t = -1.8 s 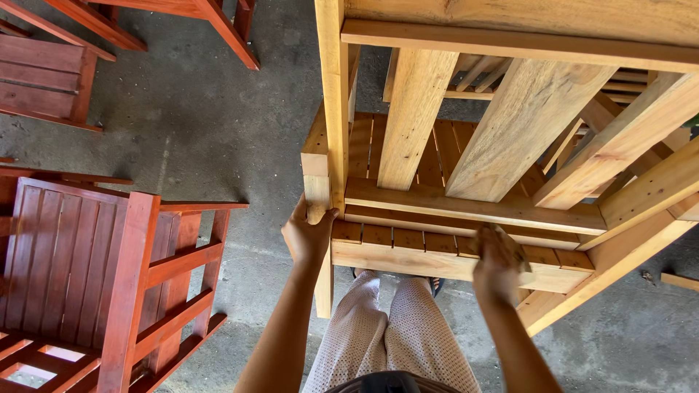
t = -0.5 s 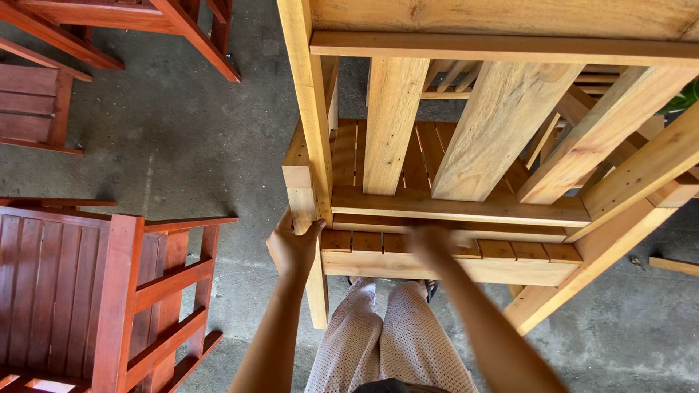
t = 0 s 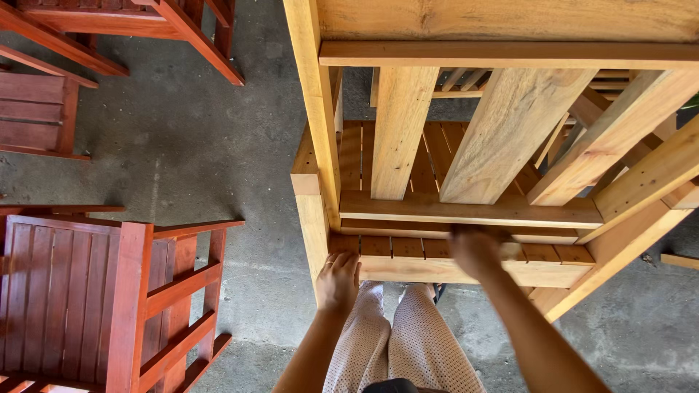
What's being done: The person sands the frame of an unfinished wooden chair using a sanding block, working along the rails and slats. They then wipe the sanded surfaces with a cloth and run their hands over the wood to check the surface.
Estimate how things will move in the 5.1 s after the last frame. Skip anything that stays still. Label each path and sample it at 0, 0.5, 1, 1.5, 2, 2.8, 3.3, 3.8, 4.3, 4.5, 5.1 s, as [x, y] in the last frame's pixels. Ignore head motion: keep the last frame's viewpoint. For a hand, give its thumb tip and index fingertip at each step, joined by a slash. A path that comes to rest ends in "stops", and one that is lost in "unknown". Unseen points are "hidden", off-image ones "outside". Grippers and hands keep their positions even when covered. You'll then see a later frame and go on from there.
folded sandpaper sheet: [490, 241] [377, 232] [378, 232] [470, 238] [419, 235] [528, 237] [429, 247] [469, 244] [503, 239] [484, 245] [498, 239]
left hand: [358, 263]/[357, 255] [350, 257]/[353, 261] [352, 253]/[352, 258] [352, 254]/[350, 258] [348, 253]/[344, 255] [402, 253]/[397, 230] [414, 257]/[408, 231] [509, 240]/[512, 228] [527, 251]/[539, 244] [521, 266]/[530, 256] [531, 259]/[535, 245]
right hand: [441, 235]/[451, 242] [358, 241]/[354, 224] [359, 246]/[360, 240] [433, 239]/[440, 246] [401, 247]/[389, 239] [494, 225]/[498, 234] [447, 234]/[433, 235] [562, 250]/[556, 245] [538, 263]/[536, 254] [525, 242]/[510, 238] [538, 254]/[518, 250]

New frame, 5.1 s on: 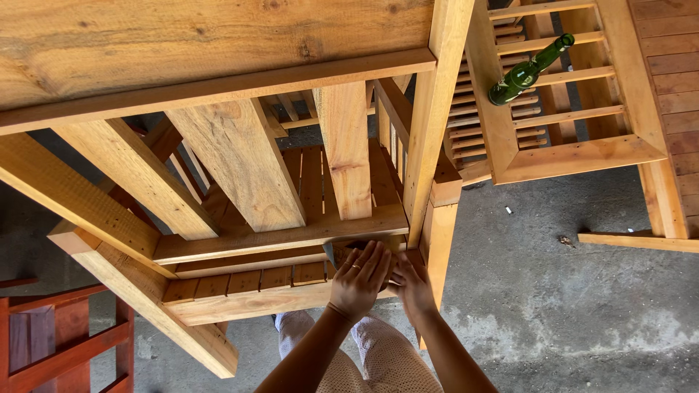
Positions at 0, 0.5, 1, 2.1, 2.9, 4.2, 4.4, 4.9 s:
folded sandpaper sheet: [360, 249] [381, 243] [383, 242] [382, 246] [284, 257] [289, 257] [377, 243] [367, 246]
left hand: [384, 264]/[386, 249] [388, 258]/[388, 239] [404, 253]/[402, 241] [407, 250]/[402, 246] [310, 261]/[307, 253] [319, 257]/[310, 257] [400, 249]/[397, 239] [388, 254]/[378, 253]
right hand: [404, 257]/[391, 255] [401, 249]/[402, 237] [411, 249]/[451, 239] [417, 225]/[443, 219] stops

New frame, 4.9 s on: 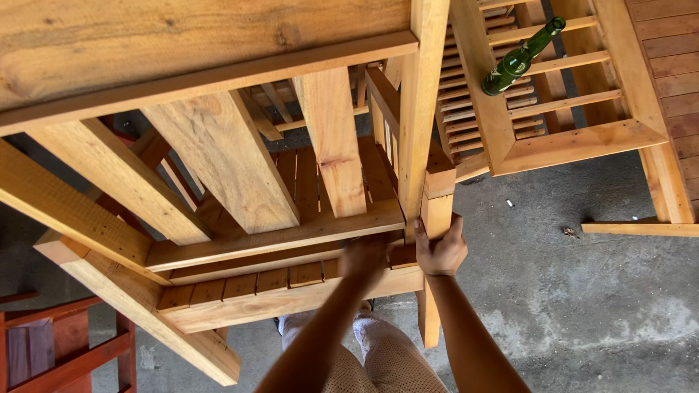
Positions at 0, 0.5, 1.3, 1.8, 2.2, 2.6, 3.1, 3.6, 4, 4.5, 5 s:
folded sandpaper sheet: [366, 243] [296, 257] [370, 242] [376, 242] [372, 245] [368, 246] [365, 247] [305, 255] [366, 244] [350, 245] [229, 272]
left hand: [388, 251]/[377, 250] [323, 256]/[319, 251] [394, 237]/[390, 226] [399, 241]/[397, 236] [399, 250]/[395, 251] [395, 252]/[394, 241] [397, 246]/[396, 229] [339, 250]/[335, 245] [388, 248]/[380, 248] [365, 259]/[369, 256] [264, 261]/[260, 250]

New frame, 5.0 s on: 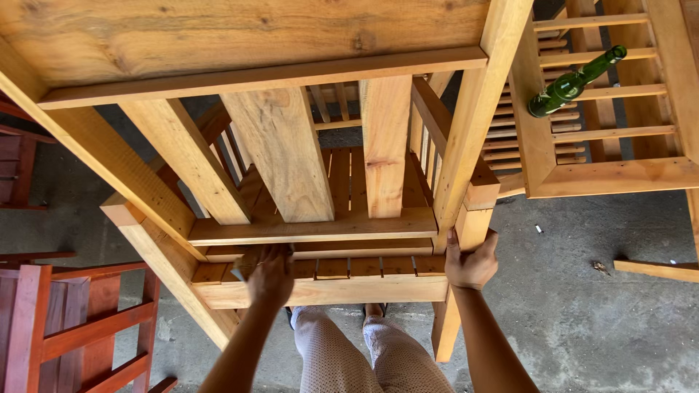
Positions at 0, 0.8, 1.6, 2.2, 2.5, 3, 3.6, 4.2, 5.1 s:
folded sandpaper sheet: [259, 261] [361, 250] [365, 244] [345, 248] [273, 256] [290, 243] [297, 255] [312, 252] [366, 241]
left hand: [292, 255]/[289, 244] [381, 252]/[381, 243] [388, 249]/[382, 245] [367, 260]/[369, 259] [303, 247]/[299, 252] [317, 238]/[315, 241] [331, 250]/[331, 243] [344, 249]/[349, 237] [397, 245]/[391, 252]
right hand: [447, 230]/[477, 229] [449, 228]/[480, 227] [399, 249]/[394, 240] [399, 245]/[393, 233] [400, 243]/[393, 233] [399, 241]/[392, 234] [397, 245]/[391, 237] [398, 245]/[393, 236] [429, 258]/[424, 254]

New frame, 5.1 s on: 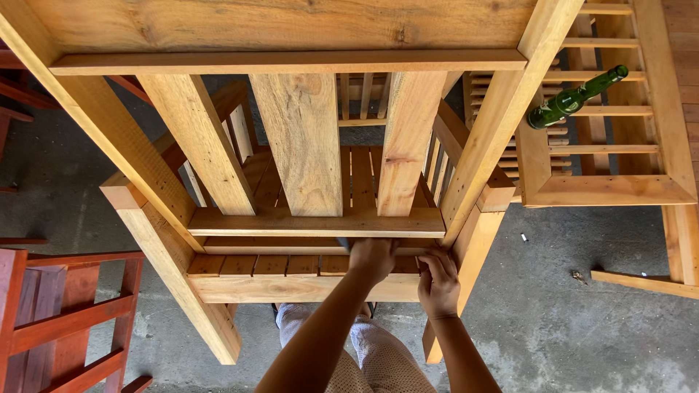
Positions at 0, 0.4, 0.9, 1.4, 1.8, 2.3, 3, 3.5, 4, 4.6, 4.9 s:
folded sandpaper sheet: [364, 243] [316, 249] [314, 249] [336, 244] [285, 251] [263, 248] [377, 257] [334, 275] [246, 272] [247, 268] [189, 146]
left hand: [395, 248]/[388, 256] [352, 252]/[352, 247] [342, 254]/[337, 255] [361, 250]/[358, 251] [311, 255]/[308, 256] [286, 265]/[290, 245] [254, 238]/[259, 236] [215, 253]/[218, 251] [185, 251]/[149, 247] [202, 238]/[200, 224] [155, 193]/[153, 177]
right hand: [428, 263]/[423, 258] [430, 274]/[421, 255] [428, 264]/[423, 257] [391, 266]/[378, 260] [350, 266]/[337, 264] [342, 265]/[331, 261] [362, 258]/[363, 248] [325, 289]/[314, 277] [239, 285]/[221, 268] [246, 271]/[256, 280] [157, 176]/[146, 152]

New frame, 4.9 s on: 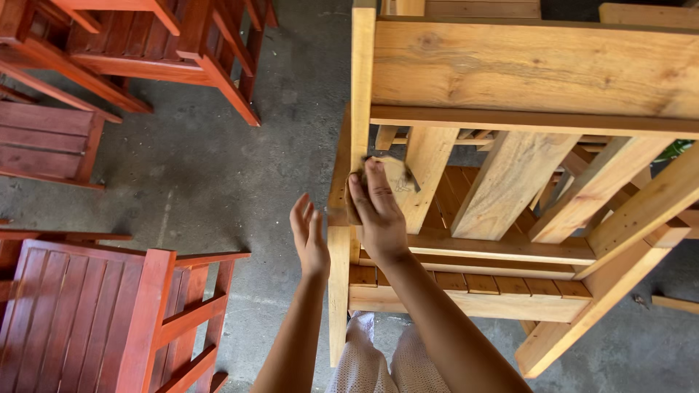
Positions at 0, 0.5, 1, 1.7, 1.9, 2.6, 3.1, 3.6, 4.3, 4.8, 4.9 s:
folded sandpaper sheet: [390, 178] [387, 131] [455, 161] [454, 149] [422, 186] [444, 147] [438, 170] [418, 211] [429, 198] [418, 161] [426, 157]
left hand: [318, 212]/[307, 196] [333, 184]/[338, 174] [334, 187]/[338, 167] [371, 152]/[350, 134] [374, 154]/[351, 135] [427, 134]/[414, 114] [417, 139]/[416, 139] [400, 143]/[396, 126] [391, 146]/[388, 132] [392, 143]/[389, 130] [394, 139]/[392, 128]
right hand: [354, 202]/[354, 182] [370, 162]/[367, 137] [439, 192]/[434, 168] [434, 173]/[415, 152] [426, 199]/[402, 188] [440, 145]/[436, 136] [436, 176]/[436, 159] [417, 185]/[416, 170] [426, 185]/[440, 151] [422, 180]/[418, 149] [428, 180]/[426, 144]

